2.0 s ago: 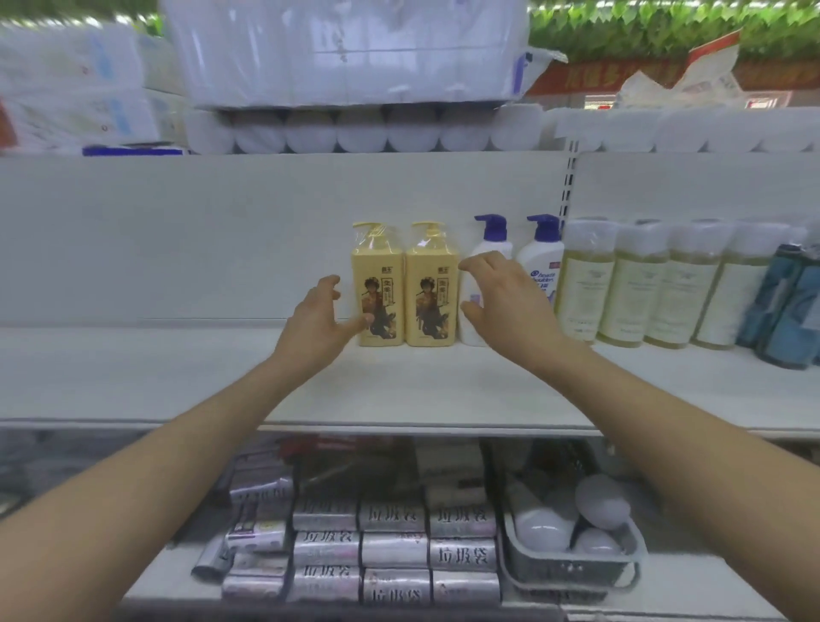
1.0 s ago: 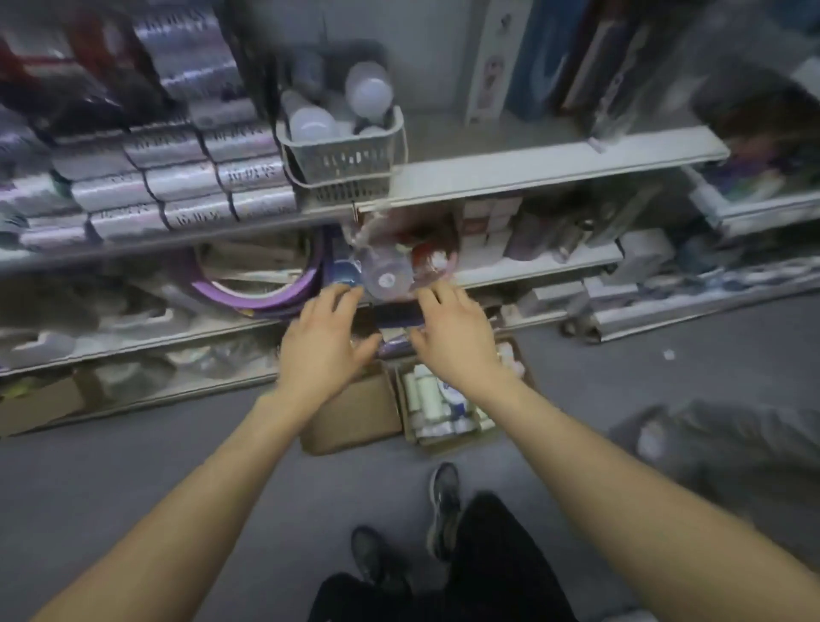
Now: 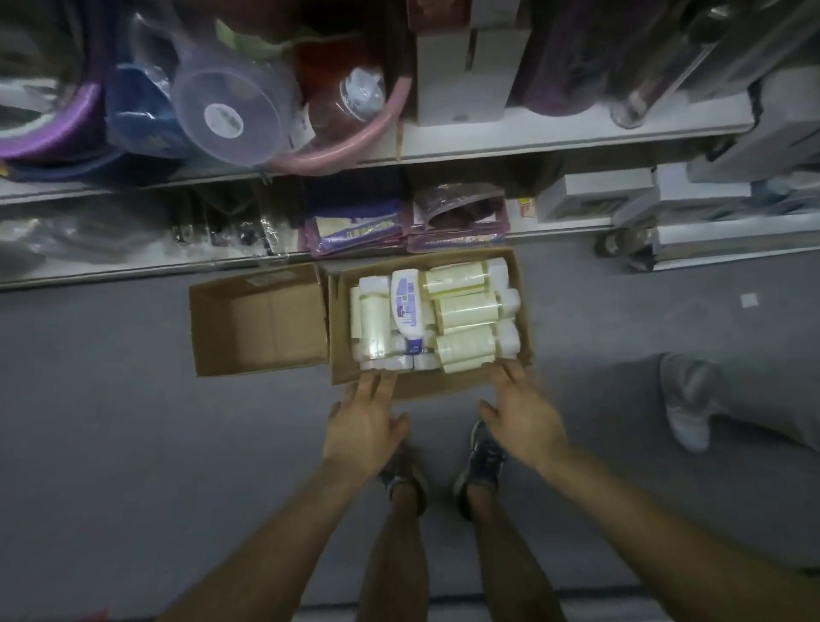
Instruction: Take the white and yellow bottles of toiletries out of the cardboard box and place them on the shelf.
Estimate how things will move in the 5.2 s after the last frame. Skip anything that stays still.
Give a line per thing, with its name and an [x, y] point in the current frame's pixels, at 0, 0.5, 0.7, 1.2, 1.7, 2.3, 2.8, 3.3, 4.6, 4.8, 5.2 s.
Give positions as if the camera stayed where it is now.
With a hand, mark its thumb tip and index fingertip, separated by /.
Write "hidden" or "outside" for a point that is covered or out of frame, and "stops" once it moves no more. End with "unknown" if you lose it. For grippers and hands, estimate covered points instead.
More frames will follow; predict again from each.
white shampoo bottle with blue pump: [407, 305] [407, 305] [407, 305] [407, 308] [400, 308] [380, 303] [362, 293] [131, 23] hidden hidden hidden
pale yellow bottle with white cap: [375, 318] [375, 318] [375, 318] [375, 320] [354, 327] [316, 335] [287, 334] outside hidden hidden hidden
left hand: [405, 413]/[389, 369] [391, 359]/[378, 329] [386, 333]/[360, 311] [387, 321]/[365, 313] [368, 332]/[344, 317] [335, 338]/[304, 331] [310, 335]/[268, 329] outside unknown
right hand: [481, 403]/[486, 366] [458, 354]/[443, 325] [444, 323]/[411, 303] [429, 316]/[393, 310] [413, 301]/[387, 298] [398, 312]/[383, 291] [369, 308]/[367, 286] [204, 83]/outside unknown

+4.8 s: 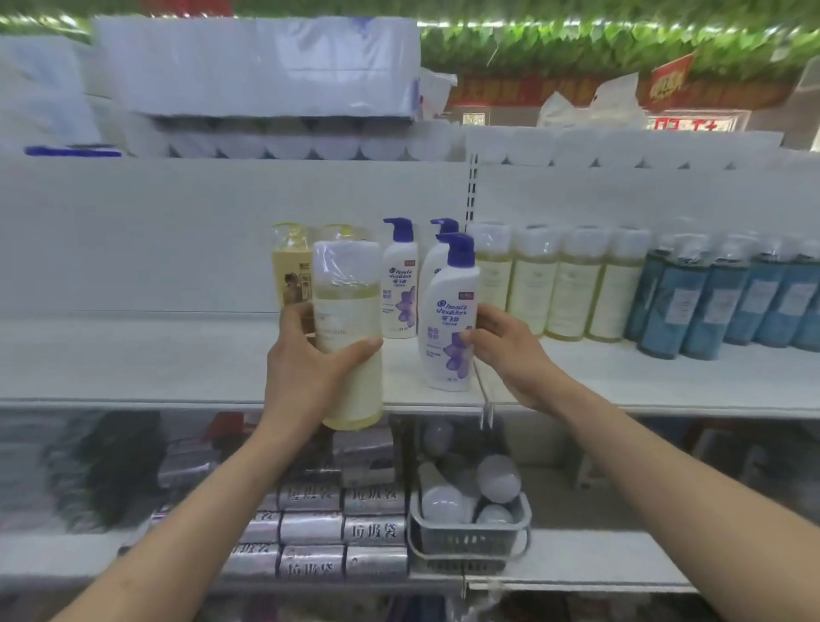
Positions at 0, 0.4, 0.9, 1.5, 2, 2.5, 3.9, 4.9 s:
white shampoo bottle with blue pump: [451, 318] [449, 314] [446, 296] [436, 297] stops
pale yellow bottle with white cap: [348, 335] [352, 332] [350, 324] [383, 322] [527, 326] [530, 328] [568, 304] [565, 302]
left hand: [378, 339]/[322, 304] [375, 325]/[323, 294] [373, 312]/[325, 283] [422, 307]/[368, 277] [597, 323]/[538, 284] [577, 369]/[551, 320] [636, 344]/[603, 319] [659, 333]/[618, 272]
right hand: [462, 336]/[455, 310] [444, 356]/[461, 329] [444, 329]/[451, 307] [462, 297]/[477, 282] [560, 265]/[577, 230] [608, 295]/[604, 281] [678, 374]/[667, 360] [678, 361]/[663, 334]

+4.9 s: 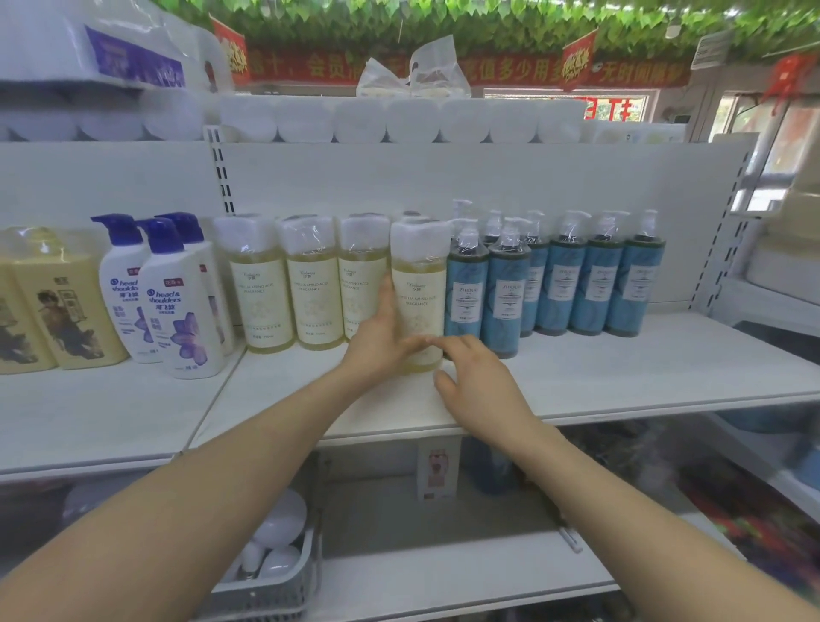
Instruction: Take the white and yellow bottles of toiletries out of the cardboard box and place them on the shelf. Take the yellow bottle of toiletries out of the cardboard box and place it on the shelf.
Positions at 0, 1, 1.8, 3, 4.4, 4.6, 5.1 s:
left hand: [434, 336]/[390, 268] [399, 339]/[364, 301] outside outside outside outside outside
right hand: [441, 370]/[431, 339] [454, 386]/[450, 349] outside outside outside outside outside

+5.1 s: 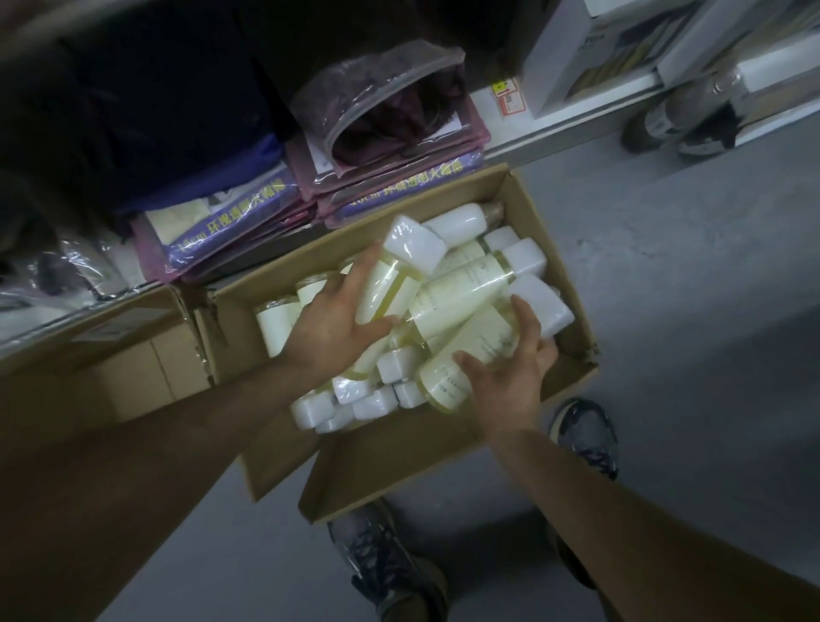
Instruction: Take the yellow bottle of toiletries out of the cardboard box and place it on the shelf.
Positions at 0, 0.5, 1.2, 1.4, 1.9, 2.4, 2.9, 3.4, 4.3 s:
pale yellow bottle with white cap: [388, 285] [371, 312] [366, 339] [310, 298] hidden hidden hidden hidden hidden
pale yellow bottle with white cap: [493, 342] [493, 344] [505, 334] [511, 268] hidden hidden hidden hidden hidden
left hand: [397, 316]/[375, 239] [409, 335]/[339, 267] [388, 365]/[330, 280] [352, 338]/[256, 214] unknown
right hand: [458, 358]/[515, 296] [463, 342]/[530, 304] [466, 356]/[518, 258] [453, 321]/[508, 138] unknown

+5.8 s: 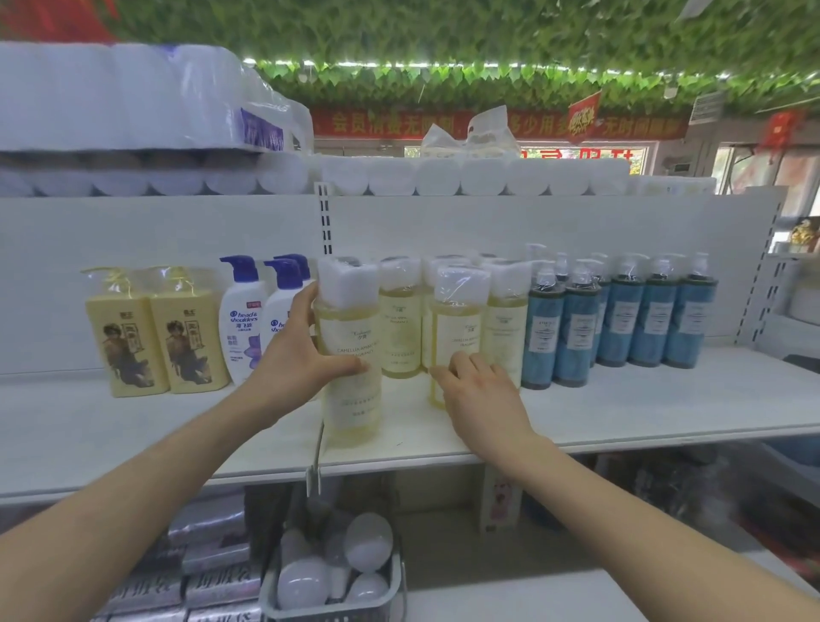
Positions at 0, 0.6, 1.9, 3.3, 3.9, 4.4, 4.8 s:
pale yellow bottle with white cap: [350, 351] [354, 362] [399, 359] [406, 333] stops
left hand: [367, 362]/[332, 287] [373, 375]/[342, 295] [399, 414]/[361, 334] [408, 332]/[391, 295] [409, 331]/[390, 298] [414, 402]/[396, 355] [500, 567]/[474, 493]
right hand: [466, 393]/[441, 371] [453, 387]/[436, 361] [430, 398]/[430, 387] [421, 400]/[400, 363] [422, 399]/[404, 368] [457, 411]/[455, 378] [538, 558]/[541, 506]

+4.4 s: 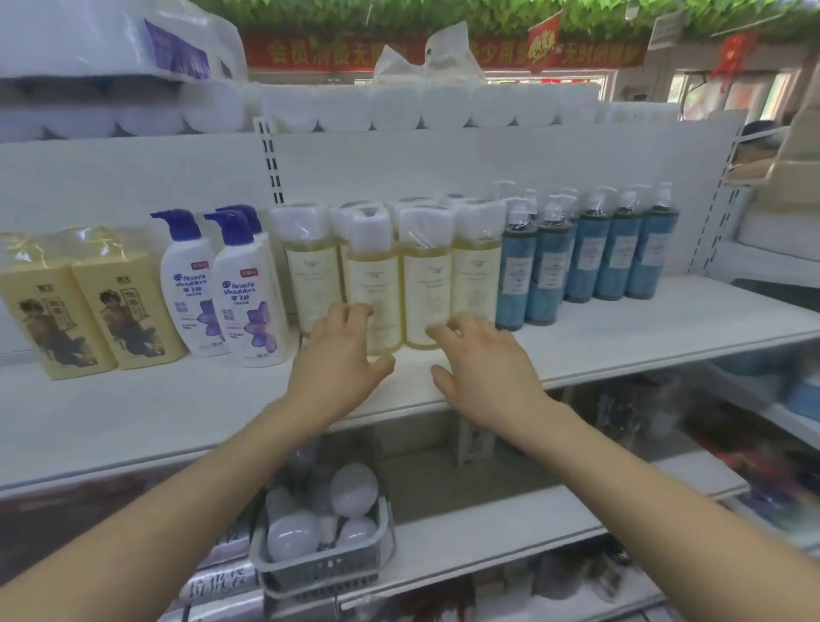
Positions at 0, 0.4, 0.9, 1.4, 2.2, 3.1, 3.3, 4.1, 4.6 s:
left hand: [390, 357]/[367, 311] [486, 505]/[457, 440] outside outside outside outside outside outside outside
right hand: [435, 363]/[430, 330] [521, 492]/[521, 445] outside outside outside outside outside outside outside

